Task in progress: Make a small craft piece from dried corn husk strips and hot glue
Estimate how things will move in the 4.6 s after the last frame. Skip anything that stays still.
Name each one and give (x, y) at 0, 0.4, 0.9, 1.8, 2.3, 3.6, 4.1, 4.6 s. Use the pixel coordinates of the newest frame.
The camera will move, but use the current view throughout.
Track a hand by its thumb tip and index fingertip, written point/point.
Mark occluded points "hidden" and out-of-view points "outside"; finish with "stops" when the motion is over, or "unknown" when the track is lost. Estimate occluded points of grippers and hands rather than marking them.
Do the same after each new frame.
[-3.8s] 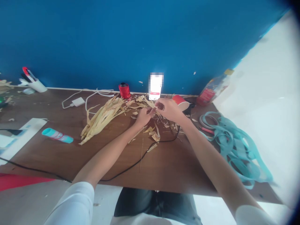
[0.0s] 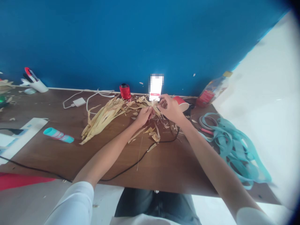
left hand: (153, 106)/(154, 114) (153, 106)/(152, 116) (153, 106)/(153, 111) (153, 108)/(154, 104) (153, 108)/(154, 104) (152, 107)/(151, 108) stops
right hand: (159, 106)/(158, 100) (154, 109)/(154, 109) (155, 108)/(156, 111) (154, 109)/(155, 112) (155, 108)/(155, 111) (154, 109)/(154, 111) (155, 109)/(155, 115) (156, 109)/(157, 116)

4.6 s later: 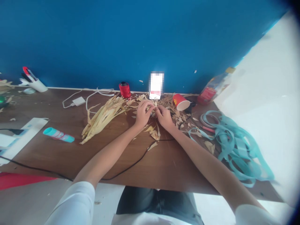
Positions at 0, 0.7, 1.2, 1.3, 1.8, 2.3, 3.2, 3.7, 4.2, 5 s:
right hand: (156, 108)/(157, 114) (156, 108)/(156, 113) (156, 109)/(154, 112) (156, 109)/(154, 112) (155, 110)/(155, 112) (156, 109)/(155, 111) (158, 108)/(156, 109) (156, 110)/(155, 104) stops

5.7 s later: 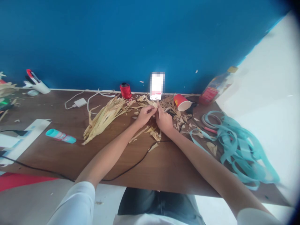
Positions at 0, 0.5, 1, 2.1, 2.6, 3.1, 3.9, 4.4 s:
right hand: (157, 112)/(160, 102) (158, 112)/(161, 102) (157, 112)/(160, 103) (198, 116)/(198, 116) (197, 120)/(198, 117) (201, 120)/(203, 119) (181, 107)/(177, 102) (171, 107)/(168, 104)

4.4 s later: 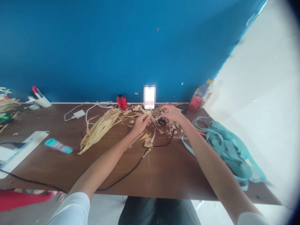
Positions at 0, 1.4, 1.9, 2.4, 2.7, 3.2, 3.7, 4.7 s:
black hot glue gun: (183, 111) (183, 114) (183, 113) (181, 99) (179, 88) (176, 94) (166, 102) (161, 106)
right hand: (162, 115)/(160, 112) (181, 112)/(184, 114) (180, 111)/(186, 113) unknown

